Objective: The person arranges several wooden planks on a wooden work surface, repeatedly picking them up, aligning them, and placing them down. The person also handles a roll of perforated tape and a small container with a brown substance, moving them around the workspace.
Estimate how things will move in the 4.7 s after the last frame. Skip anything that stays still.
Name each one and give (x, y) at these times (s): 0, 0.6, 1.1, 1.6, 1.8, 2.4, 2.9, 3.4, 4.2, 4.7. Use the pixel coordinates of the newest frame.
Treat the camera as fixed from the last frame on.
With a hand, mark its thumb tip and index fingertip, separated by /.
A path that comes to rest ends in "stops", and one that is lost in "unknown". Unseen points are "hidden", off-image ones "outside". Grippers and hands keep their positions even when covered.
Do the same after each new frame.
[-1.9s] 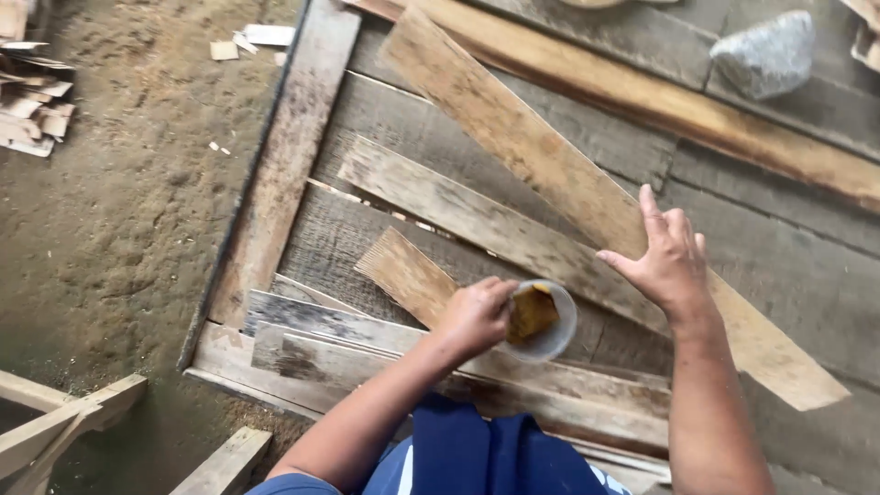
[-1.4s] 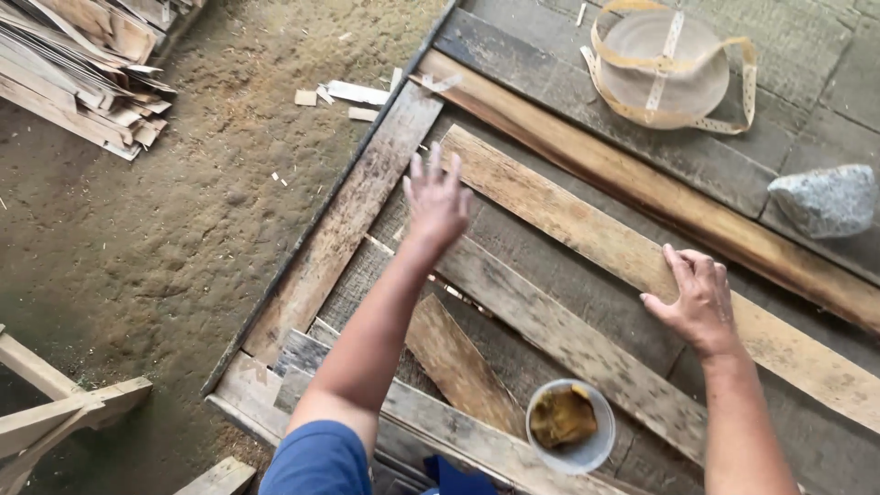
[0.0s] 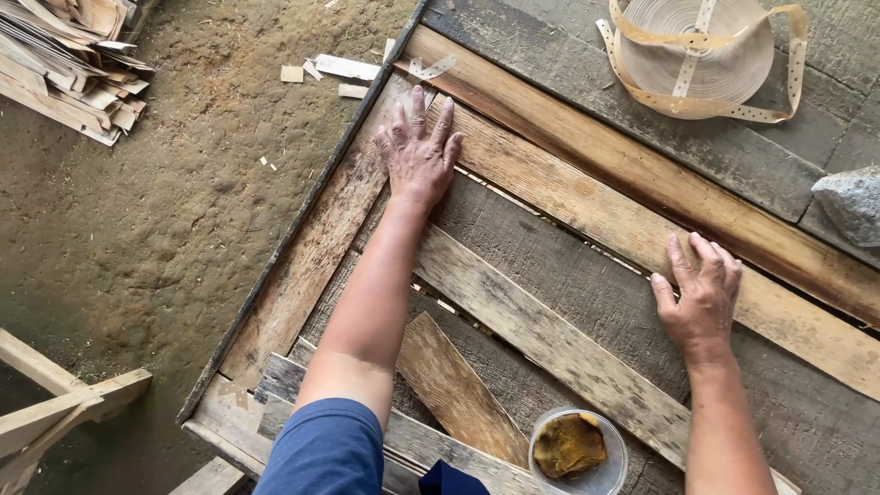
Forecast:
long tan wooden plank: (653, 245) (632, 238) (634, 239) (669, 244) (666, 241) (665, 243) (658, 241) (653, 234) stops
long grey weathered plank: (571, 355) (571, 355) (571, 355) (571, 355) (571, 355) (571, 355) (571, 355) (599, 369) (620, 316) (623, 301)
left hand: (460, 134)/(448, 99) (470, 136)/(448, 96) (469, 135)/(446, 97) (468, 139)/(444, 97) (468, 140)/(444, 99) (470, 140)/(445, 97) (468, 143)/(445, 99) (521, 292)/(524, 249) (503, 257)/(496, 213) (420, 193)/(407, 156)
right hand: (654, 280)/(675, 239) (655, 271)/(677, 236) (655, 268)/(676, 234) (657, 268)/(672, 238) (657, 269)/(672, 241) (654, 269)/(669, 236) (685, 363)/(693, 328) (668, 465)/(679, 396) (660, 391)/(688, 331) (661, 361)/(684, 319)

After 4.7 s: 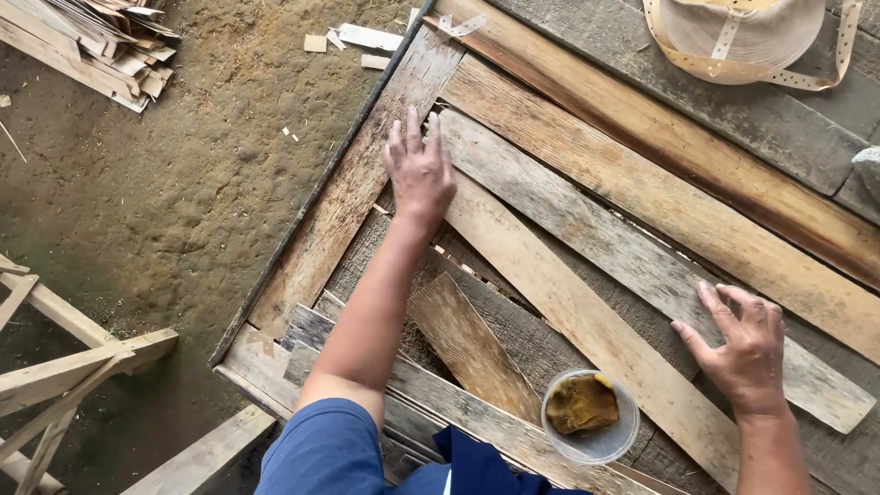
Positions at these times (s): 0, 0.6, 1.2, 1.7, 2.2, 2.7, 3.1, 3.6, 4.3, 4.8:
long grey weathered plank: (643, 268) (643, 257) (644, 254) (644, 263) (654, 293) (666, 286) (661, 267) (647, 254) (614, 243) (603, 238)
left hand: (445, 153)/(434, 115) (445, 152)/(425, 117) (453, 158)/(434, 122) (417, 117)/(418, 123) (415, 122)/(412, 145) (385, 143)/(400, 138) (440, 145)/(432, 107) (464, 159)/(442, 112) stops
right hand: (678, 328)/(705, 287) (689, 319)/(712, 276) (686, 309)/(708, 270) (702, 344)/(736, 294) (715, 382)/(753, 337) (703, 369)/(739, 319) (684, 326)/(712, 275) (679, 310)/(697, 268) (680, 302)/(695, 274) (680, 299)/(698, 272)

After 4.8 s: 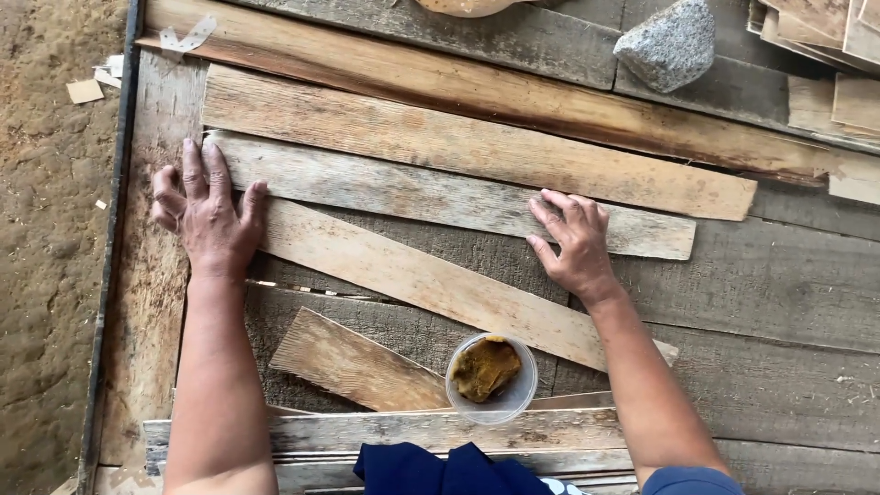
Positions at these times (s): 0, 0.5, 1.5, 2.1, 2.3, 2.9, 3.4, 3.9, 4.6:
long grey weathered plank: (454, 201) (466, 203) (485, 196) (468, 218) stops
pale smooth wooden plank: (457, 292) (457, 292) (513, 299) (470, 302) (455, 367) outside outside outside outside
clear plastic container with brown substance: (491, 378) (491, 378) (491, 378) (491, 378) (491, 378) (491, 378) (491, 378) (567, 351) (728, 370)
left hand: (262, 185)/(217, 147) (263, 188)/(215, 147) (268, 184)/(218, 146) (231, 255)/(226, 222) (211, 310)/(208, 279) outside outside outside outside
right hand: (529, 236)/(532, 207) (530, 237)/(532, 206) (584, 332)/(564, 287) (610, 303)/(594, 281) (629, 341)/(607, 321) (581, 463)/(570, 436) (562, 475)/(555, 465) (573, 391)/(576, 387) outside/(613, 494)

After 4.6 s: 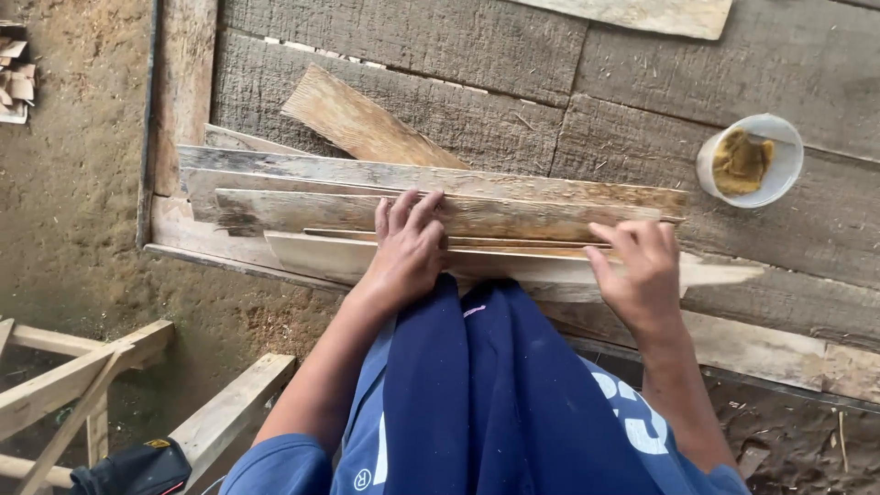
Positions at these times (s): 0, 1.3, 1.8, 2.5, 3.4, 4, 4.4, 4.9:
pale smooth wooden plank: (509, 267) (449, 202) stops
medium dark-stained plank: hidden (474, 162) (433, 120) (387, 6) outside stops
left hand: (440, 265)/(436, 247) (355, 111)/(341, 121) (307, 75)/(308, 66) (242, 23)/outside (288, 1)/outside (289, 3)/outside (288, 4)/outside (286, 2)/outside
right hand: (590, 248)/(591, 228) (554, 226)/(568, 145) (491, 179)/(487, 102) (433, 51)/(428, 11) (427, 37)/outside stops

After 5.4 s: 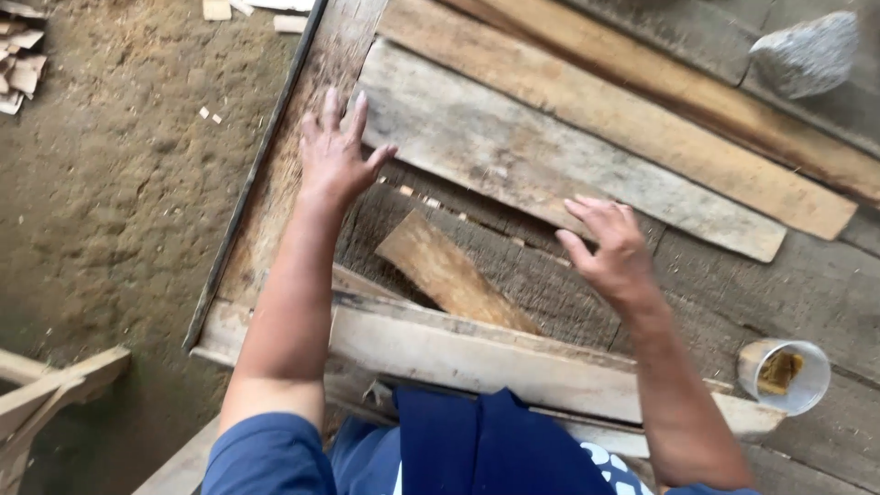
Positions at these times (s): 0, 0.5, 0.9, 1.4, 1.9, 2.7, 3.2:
pale smooth wooden plank: (529, 371) (530, 386) (579, 343) (580, 284) (549, 261) (538, 252) (535, 250)
short brown wooden plank: (451, 274) (451, 274) (451, 274) (434, 278) (423, 285) stops
left hand: (393, 146)/(361, 93) (435, 307)/(434, 267) (341, 265)/(303, 225) (466, 285)/(457, 271) (337, 204)/(333, 181) (377, 219)/(343, 170) (374, 213)/(344, 166)
right hand: (561, 235)/(567, 201) (566, 390)/(570, 379) (598, 350)/(602, 323) (556, 297)/(584, 239) (525, 280)/(540, 223) (516, 274)/(531, 222) (532, 280)/(543, 242)

